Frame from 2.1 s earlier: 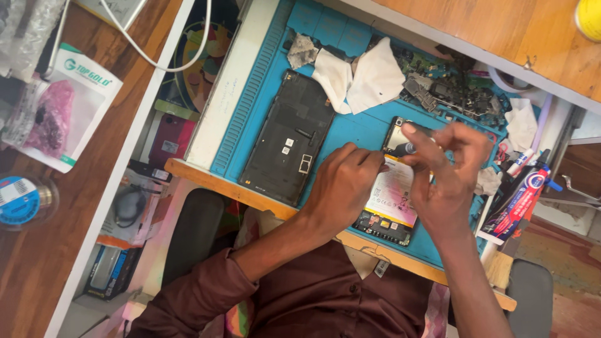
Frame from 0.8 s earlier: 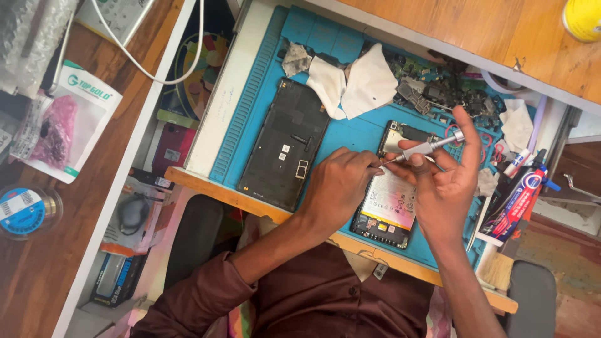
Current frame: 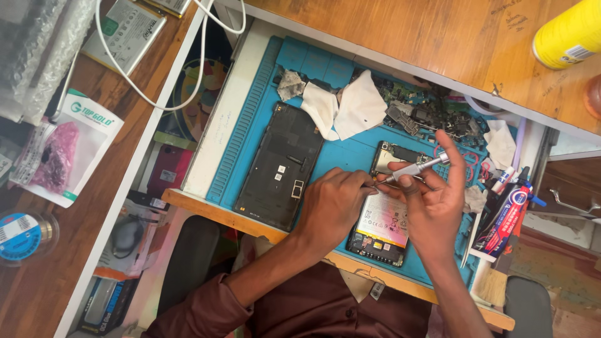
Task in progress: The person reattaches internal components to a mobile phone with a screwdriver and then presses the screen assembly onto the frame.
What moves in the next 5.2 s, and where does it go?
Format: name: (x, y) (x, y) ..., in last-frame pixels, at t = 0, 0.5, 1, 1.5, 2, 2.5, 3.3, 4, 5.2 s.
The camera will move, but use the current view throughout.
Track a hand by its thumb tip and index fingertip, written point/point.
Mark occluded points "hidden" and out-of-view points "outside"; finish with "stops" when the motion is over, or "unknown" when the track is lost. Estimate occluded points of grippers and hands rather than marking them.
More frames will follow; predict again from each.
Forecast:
silver precision screwdriver: (413, 169) (463, 143) (475, 152) (472, 150) (457, 152) (455, 154) (453, 151) (457, 155) (444, 180)
left hand: (367, 192)/(365, 185) (373, 194)/(365, 187) (386, 207)/(389, 192) (385, 209)/(386, 192) (384, 208)/(384, 191) (370, 221)/(395, 202) (387, 231)/(396, 222) (407, 234)/(390, 226) (382, 200)/(383, 188)
right hand: (401, 176)/(440, 136) (448, 146)/(500, 116) (462, 157)/(516, 130) (459, 152)/(510, 127) (455, 154)/(480, 126) (458, 160)/(466, 129) (453, 155)/(470, 123) (453, 156)/(477, 130) (435, 188)/(494, 151)

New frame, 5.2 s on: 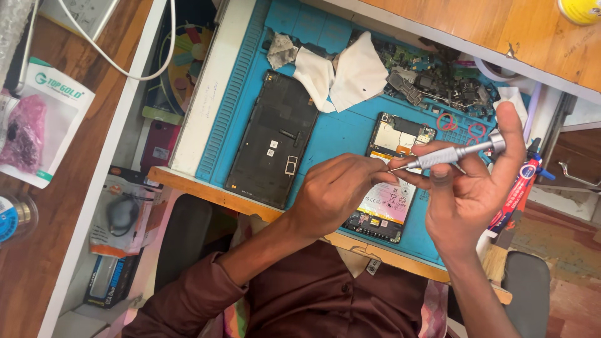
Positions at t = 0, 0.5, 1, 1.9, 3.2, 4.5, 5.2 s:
silver precision screwdriver: (449, 155) (474, 121) (466, 122) (432, 135) (475, 170) (468, 125) (450, 122)
left hand: (380, 178)/(381, 165) (386, 179)/(390, 151) (380, 174)/(384, 152) (386, 175)/(382, 147) (401, 194)/(402, 139) (395, 168)/(402, 137) (394, 172)/(401, 142)
right hand: (438, 164)/(506, 122) (464, 122)/(525, 95) (450, 120)/(506, 94) (430, 137)/(455, 103) (455, 171)/(527, 156) (452, 135)/(509, 109) (434, 129)/(463, 101)

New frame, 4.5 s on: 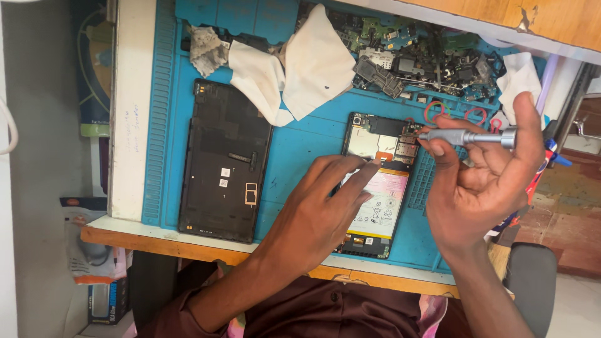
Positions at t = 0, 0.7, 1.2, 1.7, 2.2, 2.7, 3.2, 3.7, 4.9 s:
silver precision screwdriver: (462, 137) (436, 147) (437, 150) (443, 157) (457, 150) (454, 148) (457, 140) (297, 180) (253, 160)
small SIM card tray: (251, 193) (251, 193) (251, 193) (251, 193) (251, 193) (251, 193) (251, 193) (251, 193) (222, 196)
left hand: (370, 202)/(376, 165) (369, 208)/(375, 173) (367, 215)/(375, 181) (367, 217)/(374, 188) (362, 216)/(370, 187) (357, 215)/(368, 186) (349, 220)/(364, 188) outside (390, 316)/(411, 331)
right hand: (442, 148)/(519, 118) (417, 150)/(453, 125) (429, 150)/(456, 121) (415, 157)/(470, 123) (407, 142)/(428, 112) (402, 143)/(425, 107) (405, 145)/(426, 104) (281, 193)/(297, 118) (240, 167)/(258, 110)

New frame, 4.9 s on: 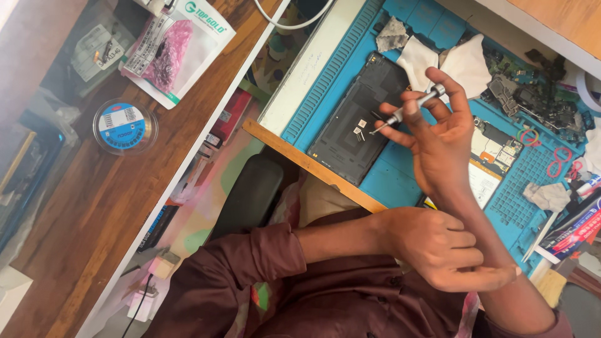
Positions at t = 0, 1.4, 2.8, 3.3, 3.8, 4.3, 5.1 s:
silver precision screwdriver: (410, 107) (408, 96) (521, 149) (457, 107) (359, 71) (361, 75) (551, 133)
left hand: (482, 262)/(509, 268) (473, 242)/(514, 249) (476, 161)/(472, 151) (451, 182)/(445, 170) (433, 166)/(435, 161) (434, 167)/(436, 166) (473, 165)/(475, 155)
right hand: (410, 104)/(429, 74) (399, 101)/(436, 57) (525, 156)/(568, 130) (452, 106)/(488, 65) (345, 76)/(367, 44) (352, 74)/(371, 45) (556, 123)/(583, 114)

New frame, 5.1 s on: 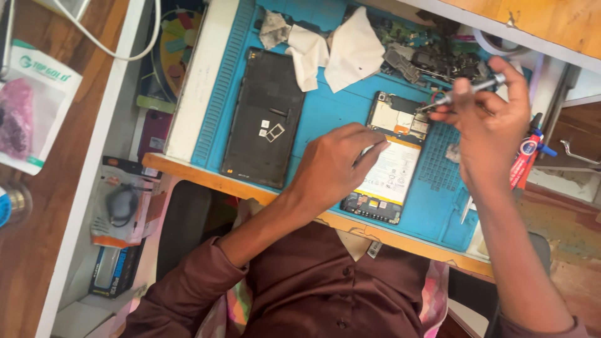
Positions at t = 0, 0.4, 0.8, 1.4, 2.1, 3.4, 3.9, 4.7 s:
silver precision screwdriver: (462, 92) (442, 79) (442, 81) (443, 81) (445, 83) (427, 97) stops
left hand: (383, 147)/(385, 136) (375, 140)/(389, 126) (376, 134)/(382, 118) (373, 139)/(387, 122) (376, 134)/(382, 111) (387, 137)/(395, 118) (393, 138)/(396, 124) (393, 144)/(398, 131)
right hand: (460, 82)/(488, 65) (429, 73)/(461, 49) (431, 72)/(463, 49) (432, 74)/(464, 50) (430, 84)/(475, 50) (428, 106)/(437, 71) (439, 105)/(432, 72) (421, 102)/(439, 67)

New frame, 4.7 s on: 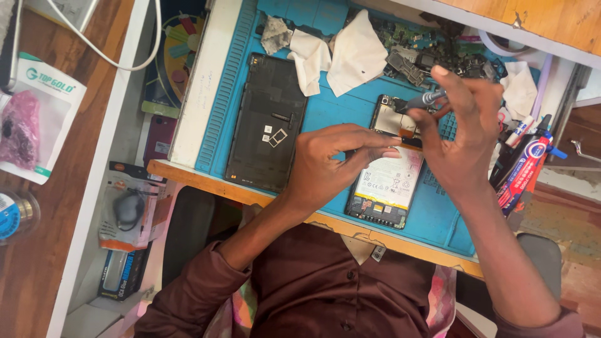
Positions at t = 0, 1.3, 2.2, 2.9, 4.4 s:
silver precision screwdriver: (423, 100) (422, 101) (457, 87) (447, 79) (419, 84)
left hand: (388, 151)/(393, 138) (382, 145)/(385, 132) (376, 142)/(378, 129) (377, 143)/(379, 131) (376, 147)/(378, 137)
right hand: (417, 107)/(435, 74) (432, 101)/(433, 69) (436, 98)/(501, 55) (429, 87)/(487, 50) (426, 92)/(425, 56)

